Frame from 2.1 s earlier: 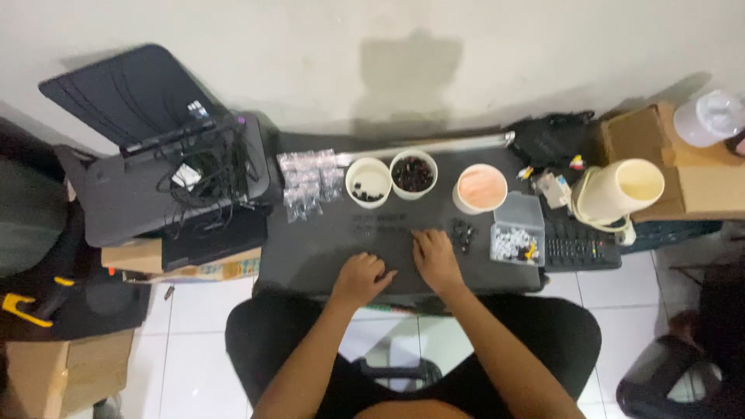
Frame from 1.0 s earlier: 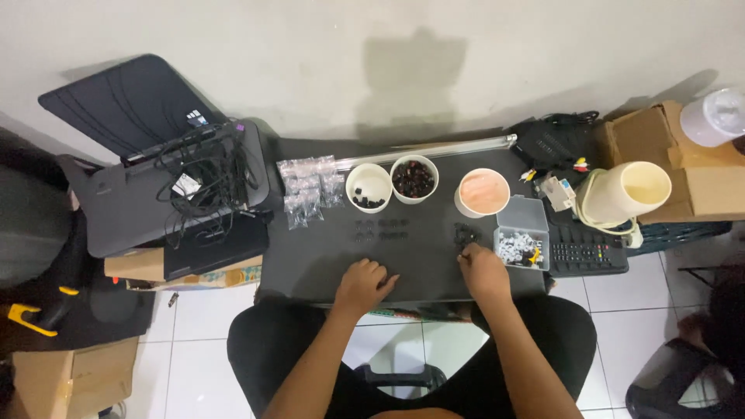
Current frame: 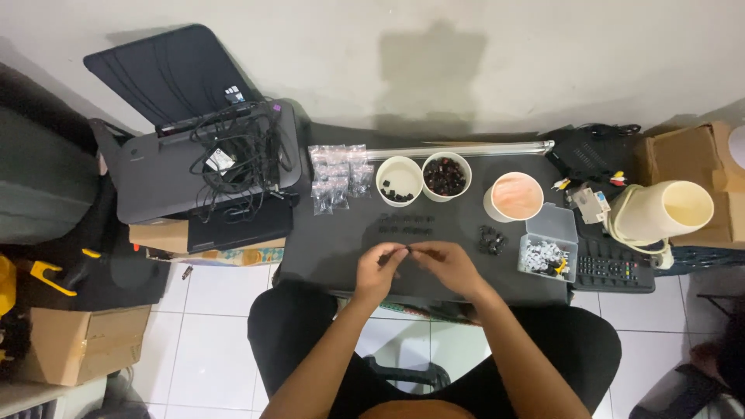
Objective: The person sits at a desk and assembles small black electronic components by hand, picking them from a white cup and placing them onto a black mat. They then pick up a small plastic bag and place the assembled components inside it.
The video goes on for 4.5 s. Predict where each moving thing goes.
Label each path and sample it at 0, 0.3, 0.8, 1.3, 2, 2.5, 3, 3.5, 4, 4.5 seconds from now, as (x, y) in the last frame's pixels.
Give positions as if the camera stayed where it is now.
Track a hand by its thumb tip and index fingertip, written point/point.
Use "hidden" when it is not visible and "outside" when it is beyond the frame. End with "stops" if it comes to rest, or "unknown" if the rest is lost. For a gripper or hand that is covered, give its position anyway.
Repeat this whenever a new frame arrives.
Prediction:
small black component: (409, 248) (404, 241) (406, 250) (397, 248) (381, 242) stops
small black component: hidden hidden hidden hidden hidden hidden hidden (484, 233) (433, 226) (394, 225)
left hand: (406, 249)/(404, 248) (399, 243)/(400, 241) (403, 250)/(404, 247) (392, 245)/(378, 234) (375, 241)/(358, 230) (373, 241)/(367, 235) (459, 259)/(463, 256) (468, 255)/(468, 253) (423, 227)/(419, 227) (391, 226)/(396, 230)
right hand: (414, 253)/(409, 248) (415, 252)/(410, 238) (410, 259)/(404, 249) (400, 251)/(399, 247) (388, 247)/(386, 245) (394, 247)/(390, 243) (483, 234)/(488, 232) (488, 234)/(491, 229) (439, 230)/(436, 220) (398, 231)/(394, 220)

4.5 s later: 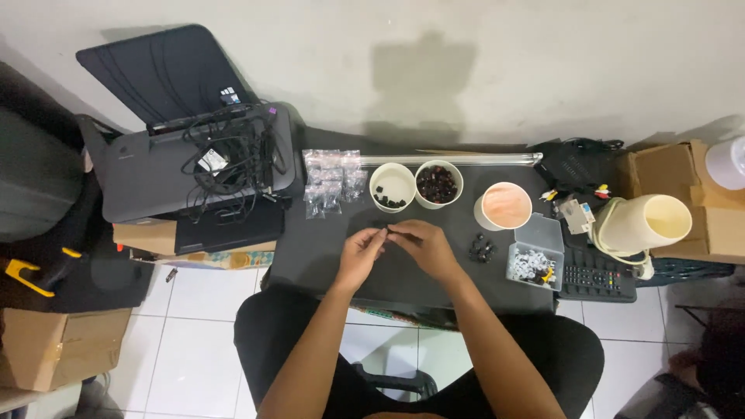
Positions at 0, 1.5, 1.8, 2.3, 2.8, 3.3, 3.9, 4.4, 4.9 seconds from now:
small black component: (387, 230) (382, 247) (382, 249) (386, 247) stops
small black component: hidden hidden hidden hidden hidden (479, 239) (433, 225) (387, 232) (400, 238)
left hand: (384, 231)/(389, 235) (371, 236)/(368, 236) (368, 246)/(364, 243) (387, 243)/(383, 244) (470, 241)/(468, 238) (478, 240)/(477, 235) (428, 228)/(427, 223) (390, 231)/(387, 231) (402, 245)/(390, 236)
right hand: (391, 236)/(387, 225) (390, 251)/(390, 247) (390, 250)/(390, 248) (420, 238)/(421, 237) (486, 240)/(489, 245) (486, 240)/(487, 242) (443, 219)/(440, 224) (393, 241)/(387, 229) (396, 249)/(393, 236)

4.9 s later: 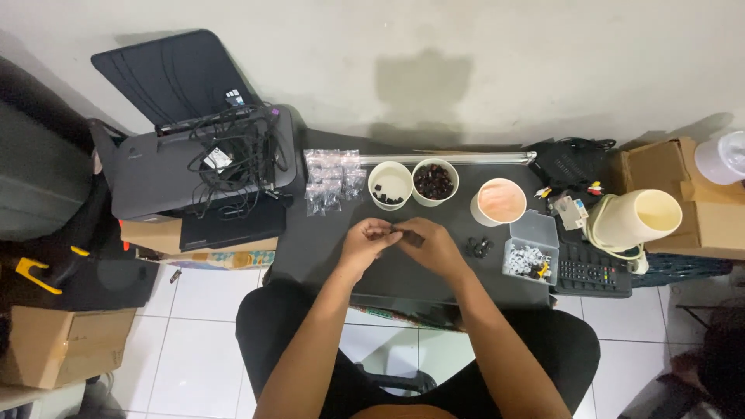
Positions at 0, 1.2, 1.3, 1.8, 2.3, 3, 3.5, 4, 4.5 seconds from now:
small black component: (399, 230) (399, 237) (399, 243) (395, 245) (400, 243) (406, 239) stops
small black component: hidden hidden hidden hidden hidden (478, 239) (458, 227) (409, 229) (406, 231)
left hand: (401, 237)/(390, 230) (397, 236)/(386, 227) (385, 226)/(382, 225) (382, 233)/(382, 232) (418, 235)/(417, 234) (479, 237)/(476, 237) (456, 221)/(458, 235) (408, 227)/(407, 231) (403, 230)/(402, 232)
right hand: (396, 241)/(392, 228) (403, 242)/(401, 234) (403, 246)/(401, 239) (400, 248)/(399, 243) (437, 235)/(438, 232) (485, 241)/(484, 241) (465, 229)/(464, 225) (412, 234)/(409, 226) (409, 232)/(407, 229)

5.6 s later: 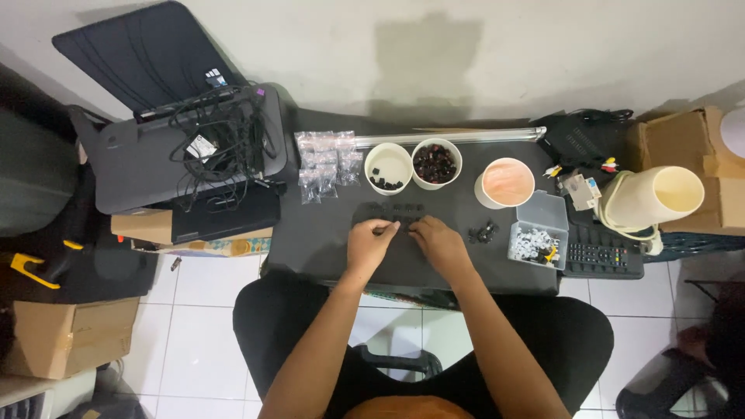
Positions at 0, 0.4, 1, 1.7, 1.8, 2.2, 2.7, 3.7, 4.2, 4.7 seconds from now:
small black component: hidden hidden (488, 228) (454, 213) (443, 213) (403, 228) (418, 231) (425, 230) stops
left hand: (396, 224)/(393, 224) (408, 223)/(402, 225) (491, 224)/(490, 222) (456, 207)/(452, 216) (444, 210)/(440, 217) (402, 225)/(399, 227) (416, 226)/(414, 228) (451, 227)/(446, 228) (492, 240)/(488, 232) (494, 236)/(489, 231)
right hand: (413, 234)/(413, 231) (429, 230)/(427, 226) (498, 231)/(499, 230) (463, 219)/(462, 218) (450, 218)/(449, 215) (403, 235)/(406, 227) (418, 237)/(416, 230) (469, 224)/(470, 223) (498, 244)/(498, 241) (495, 252)/(493, 244)

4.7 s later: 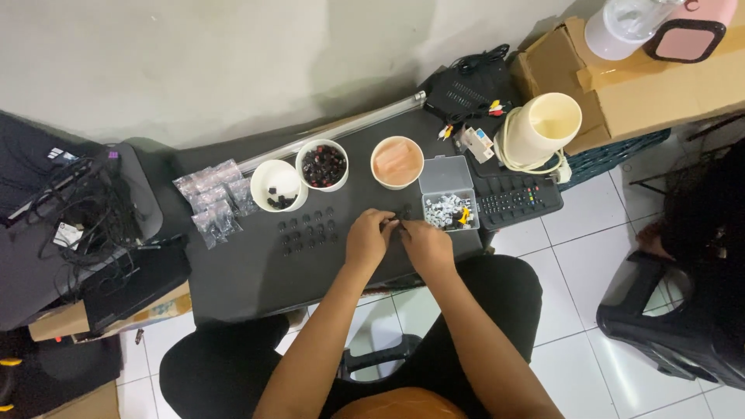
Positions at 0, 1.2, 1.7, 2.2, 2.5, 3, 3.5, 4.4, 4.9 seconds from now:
small black component: (393, 219) (286, 242) (266, 253) (273, 249) (264, 247) (268, 247) stops
small black component: (403, 226) (305, 246) (276, 254) (289, 251) stops
left hand: (396, 220)/(393, 216) (284, 245)/(286, 238) (263, 259)/(259, 253) (269, 257)/(269, 250) (263, 255)/(262, 247) (262, 255)/(264, 246) stops
right hand: (407, 233)/(405, 226) (304, 253)/(302, 244) (280, 262)/(273, 252) (293, 258)/(290, 251) (291, 259)/(290, 249) (299, 261)/(293, 252) (302, 257)/(296, 249) (298, 261)/(295, 250) (296, 261)/(293, 251)

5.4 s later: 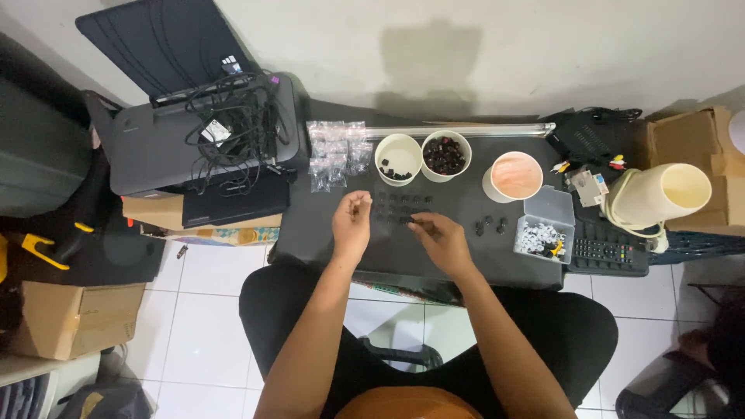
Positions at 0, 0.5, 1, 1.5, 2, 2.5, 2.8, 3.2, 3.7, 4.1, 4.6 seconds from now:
small black component: (367, 199) (374, 209) (378, 229) (379, 230) (382, 230) (386, 229) (386, 229) (386, 229) (386, 229) hidden hidden
small black component: (410, 220) (401, 227) (391, 234) (390, 233) (394, 232) (397, 231) (397, 231) (397, 231) (397, 231) hidden hidden
small black component: hidden hidden hidden hidden hidden hidden (487, 227) (482, 227) (468, 207) (441, 204) (417, 203)
small black component: hidden hidden hidden hidden hidden hidden hidden (496, 220) (501, 209) (483, 207) (457, 201)
left hand: (367, 198)/(368, 196) (375, 208)/(373, 207) (377, 230)/(375, 228) (375, 231)/(372, 223) (402, 221)/(401, 221) (495, 232)/(489, 224) (491, 231)/(488, 225) (484, 230)/(479, 227) (465, 207)/(468, 207) (439, 206)/(439, 201) (416, 205)/(415, 202)
right hand: (415, 226)/(413, 218) (402, 231)/(401, 225) (396, 239)/(396, 235) (395, 235)/(395, 232) (465, 198)/(464, 196) (508, 236)/(505, 232) (507, 229)/(500, 219) (500, 225)/(497, 219) (506, 212)/(501, 208) (482, 213)/(490, 202) (460, 206)/(460, 200)

